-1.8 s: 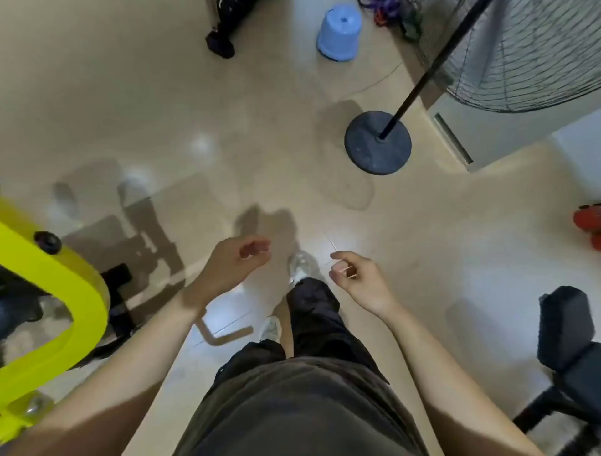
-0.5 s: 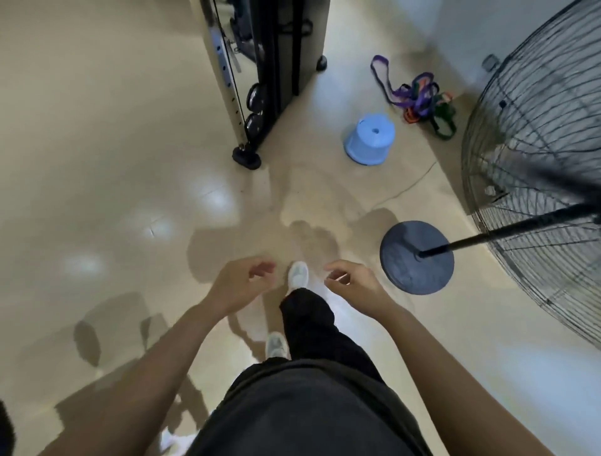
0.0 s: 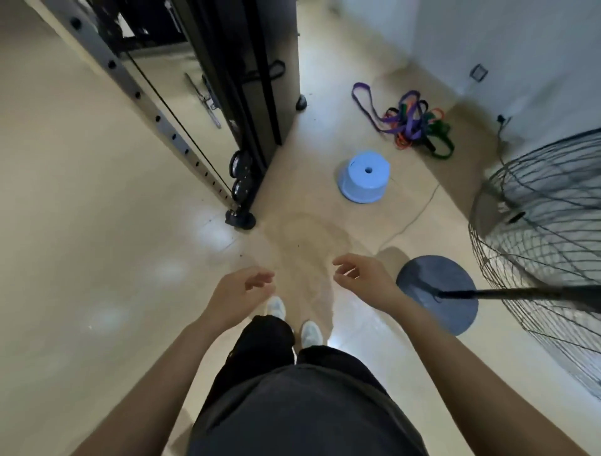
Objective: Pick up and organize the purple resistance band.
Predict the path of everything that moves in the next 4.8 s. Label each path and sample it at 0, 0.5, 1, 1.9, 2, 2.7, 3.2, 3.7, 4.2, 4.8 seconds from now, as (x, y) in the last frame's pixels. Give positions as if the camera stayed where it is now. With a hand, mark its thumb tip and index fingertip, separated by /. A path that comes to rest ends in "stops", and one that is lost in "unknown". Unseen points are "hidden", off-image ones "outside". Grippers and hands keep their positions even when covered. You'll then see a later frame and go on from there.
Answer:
purple resistance band: (398, 118) (398, 118) (398, 118) (398, 118) (398, 118) (398, 118) (403, 120) (403, 120) (412, 92) (420, 85)
black resistance band: (413, 130) (413, 130) (413, 130) (413, 130) (413, 130) (413, 130) (418, 128) (434, 120) (423, 124) (423, 124)
left hand: (273, 289)/(276, 276) (289, 157)/(293, 153) (348, 60)/(350, 64) outside outside (446, 52)/(449, 52) (411, 124)/(415, 120) (410, 114)/(410, 110) (452, 52)/(447, 50) (451, 48)/(446, 47)
right hand: (337, 277)/(334, 267) (346, 159)/(346, 153) (385, 84)/(385, 82) outside outside (464, 73)/(465, 72) (420, 128)/(426, 126) (444, 120)/(447, 121) (466, 86)/(466, 86) (449, 54)/(453, 51)

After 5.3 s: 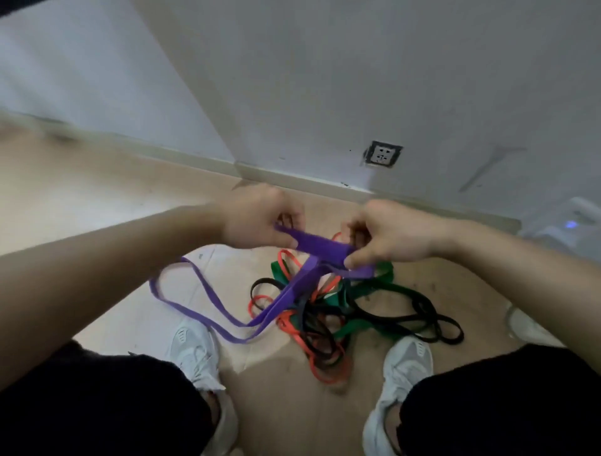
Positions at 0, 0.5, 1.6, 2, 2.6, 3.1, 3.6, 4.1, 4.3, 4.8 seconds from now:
purple resistance band: (300, 277) (286, 245) (292, 200) (271, 211) (299, 221) (314, 173) (279, 139) (302, 194) (310, 158) (354, 70)
left hand: (298, 244)/(302, 235) (347, 115)/(345, 57) (326, 167)/(327, 150) (329, 140)/(333, 117) (342, 171)/(347, 140) (337, 172)/(336, 149) (322, 120)/(318, 95) (357, 126)/(360, 85) (337, 149)/(346, 120) (337, 120)/(327, 104)
right hand: (345, 268)/(356, 255) (381, 91)/(420, 38) (458, 142)/(436, 148) (419, 145)/(406, 103) (359, 150)/(361, 129) outside (463, 146)/(459, 130) (359, 133)/(358, 113) (368, 102)/(370, 81) (491, 48)/(480, 50)

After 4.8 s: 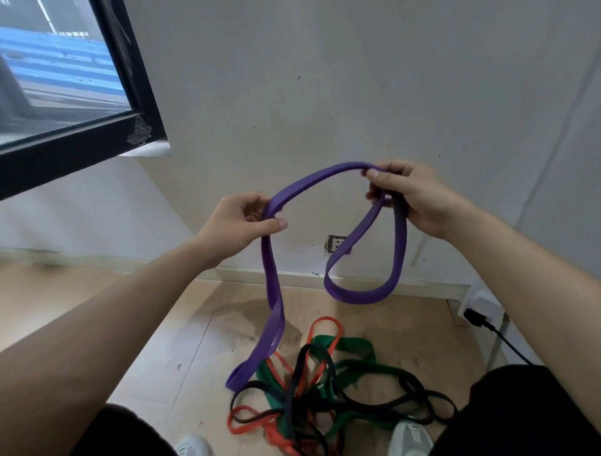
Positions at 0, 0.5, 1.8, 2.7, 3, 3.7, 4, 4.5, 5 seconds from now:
purple resistance band: (296, 193) (285, 244) (297, 272) (333, 203) (322, 221) (344, 221) (334, 202) (354, 239) (324, 267)
left hand: (286, 225)/(279, 215) (301, 200)/(296, 179) (308, 205)/(309, 203) (298, 220)/(298, 208) (308, 197)/(304, 185) (306, 235)/(302, 222) (297, 231)/(297, 215) (284, 201)/(283, 187) (310, 210)/(301, 197)
right hand: (366, 177)/(362, 178) (310, 222)/(305, 212) (335, 250)/(327, 240) (361, 163)/(355, 167) (347, 236)/(341, 226) (339, 158)/(339, 157) (376, 144)/(379, 151) (368, 249)/(361, 244) (304, 220)/(297, 198)

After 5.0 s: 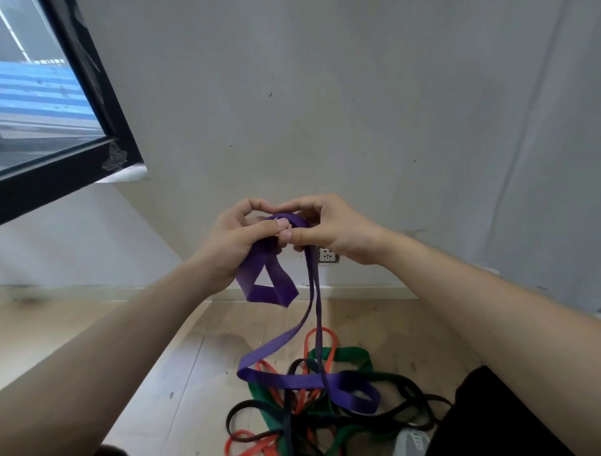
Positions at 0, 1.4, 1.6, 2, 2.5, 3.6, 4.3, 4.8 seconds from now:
purple resistance band: (305, 282) (341, 245) (340, 248) (339, 252) (353, 289) (306, 261) (302, 307) (287, 253)
left hand: (287, 227)/(278, 214) (250, 244)/(247, 235) (261, 246)/(252, 233) (257, 249)/(261, 228) (257, 245)/(259, 230) (230, 210)/(234, 207) (304, 251)/(295, 235) (253, 204)/(255, 207)
right hand: (282, 237)/(273, 215) (345, 198)/(342, 192) (346, 202)/(343, 198) (349, 201)/(346, 199) (333, 220)/(329, 210) (315, 272)/(313, 258) (295, 253)/(290, 226) (312, 236)/(309, 214)

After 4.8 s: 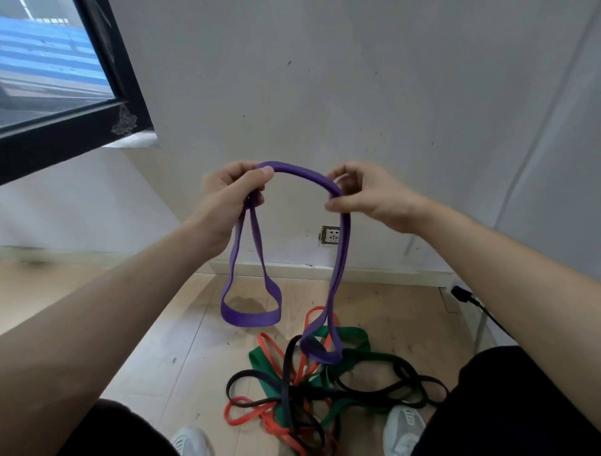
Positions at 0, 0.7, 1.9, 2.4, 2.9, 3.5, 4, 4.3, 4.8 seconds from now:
purple resistance band: (300, 226) (311, 275) (298, 258) (312, 230) (292, 223) (298, 251) (294, 250) (308, 239) (309, 219)
left hand: (270, 173)/(271, 177) (305, 199)/(304, 189) (323, 234)/(315, 208) (325, 250)/(321, 232) (292, 212)/(296, 202) (303, 234)/(303, 214) (300, 238)/(303, 216) (315, 237)/(311, 222) (306, 224)/(305, 191)
right hand: (326, 211)/(324, 189) (313, 211)/(312, 183) (320, 167)/(309, 150) (377, 122)/(372, 104) (382, 203)/(372, 181) (308, 229)/(309, 218) (309, 211)/(305, 198) (318, 181)/(316, 169) (352, 231)/(343, 212)

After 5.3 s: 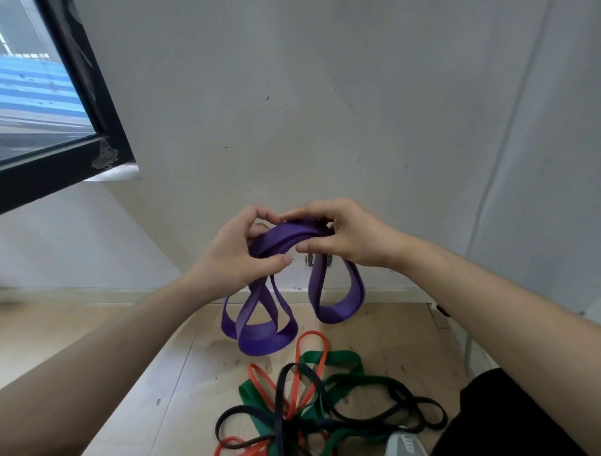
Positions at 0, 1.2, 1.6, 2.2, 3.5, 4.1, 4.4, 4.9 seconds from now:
purple resistance band: (291, 263) (274, 278) (274, 285) (293, 277) outside outside outside outside
left hand: (289, 258)/(281, 225) (279, 275)/(274, 246) (264, 269)/(265, 255) (294, 279)/(294, 250) outside outside outside outside
right hand: (298, 247)/(283, 217) (298, 258)/(287, 236) (301, 272)/(290, 249) (302, 236)/(296, 214) outside outside outside outside

